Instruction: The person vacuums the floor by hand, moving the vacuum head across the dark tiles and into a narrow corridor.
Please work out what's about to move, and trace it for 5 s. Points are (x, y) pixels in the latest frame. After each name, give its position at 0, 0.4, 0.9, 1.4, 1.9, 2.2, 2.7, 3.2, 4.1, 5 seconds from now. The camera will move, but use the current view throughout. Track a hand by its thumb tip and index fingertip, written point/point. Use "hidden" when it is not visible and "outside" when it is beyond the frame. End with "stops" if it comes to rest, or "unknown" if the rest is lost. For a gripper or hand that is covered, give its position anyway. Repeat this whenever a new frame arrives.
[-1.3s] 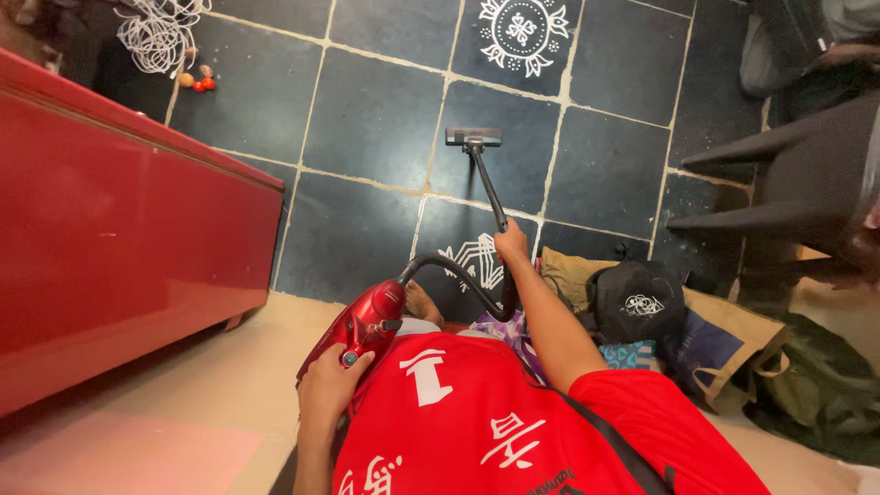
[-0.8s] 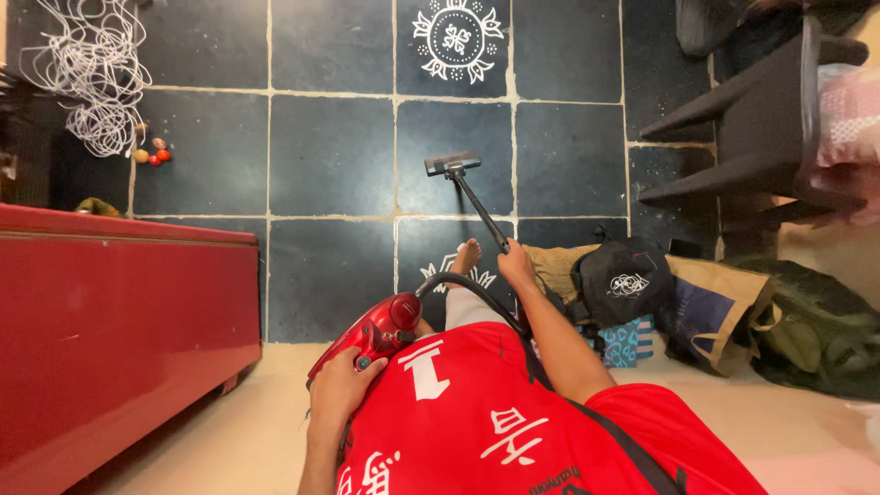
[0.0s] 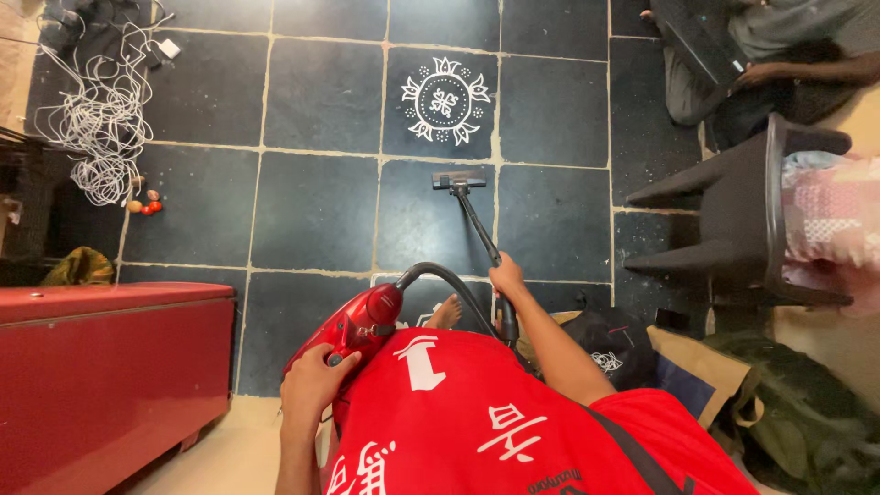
red vacuum cleaner body: (355, 327) (381, 281) (365, 209) (316, 162) (288, 140) (298, 129) (278, 141) (180, 183) (43, 122) outside
black vacuum wand with floor head: (477, 226) (487, 206) (475, 133) (402, 85) (315, 50) (290, 35) (262, 39) (218, 69) (152, 8) outside
left hand: (358, 354)/(336, 357) (385, 306)/(360, 315) (367, 224)/(346, 235) (327, 175)/(311, 192) (304, 142)/(299, 167) (317, 125)/(318, 152) (293, 137)/(301, 166) (190, 175)/(199, 202) (54, 114)/(58, 140) outside
right hand: (494, 269)/(495, 253) (506, 247)/(506, 236) (490, 170)/(490, 156) (427, 118)/(424, 105) (344, 61)/(338, 55) (310, 49)/(307, 41) (284, 61)/(284, 50) (227, 88)/(231, 79) (163, 27)/(173, 13) outside

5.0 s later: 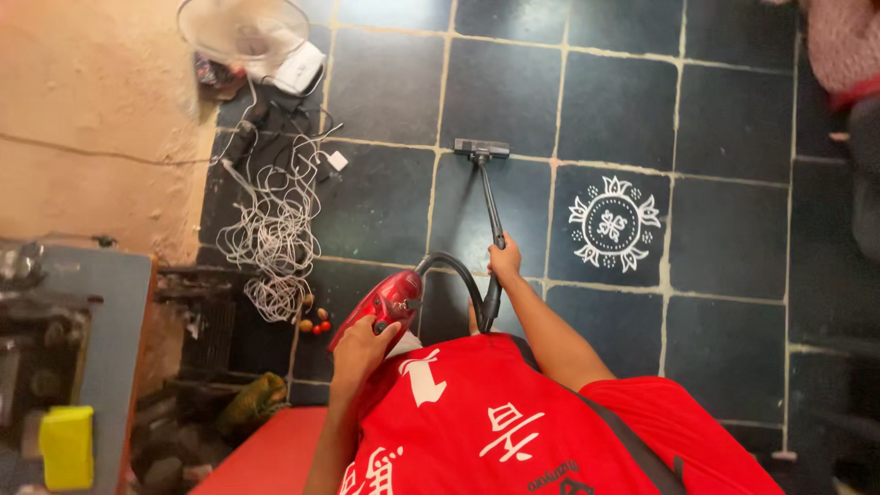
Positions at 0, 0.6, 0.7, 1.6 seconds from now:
red vacuum cleaner body: (382, 308) (365, 247) (373, 241) (383, 226)
black vacuum wand with floor head: (491, 206) (481, 241) (486, 241) (492, 252)
left hand: (396, 326)/(375, 324) (378, 278)/(380, 257) (394, 278)/(398, 255) (415, 267)/(413, 258)
right hand: (490, 249)/(503, 229) (453, 239)/(451, 246) (455, 238)/(453, 245) (464, 232)/(460, 237)

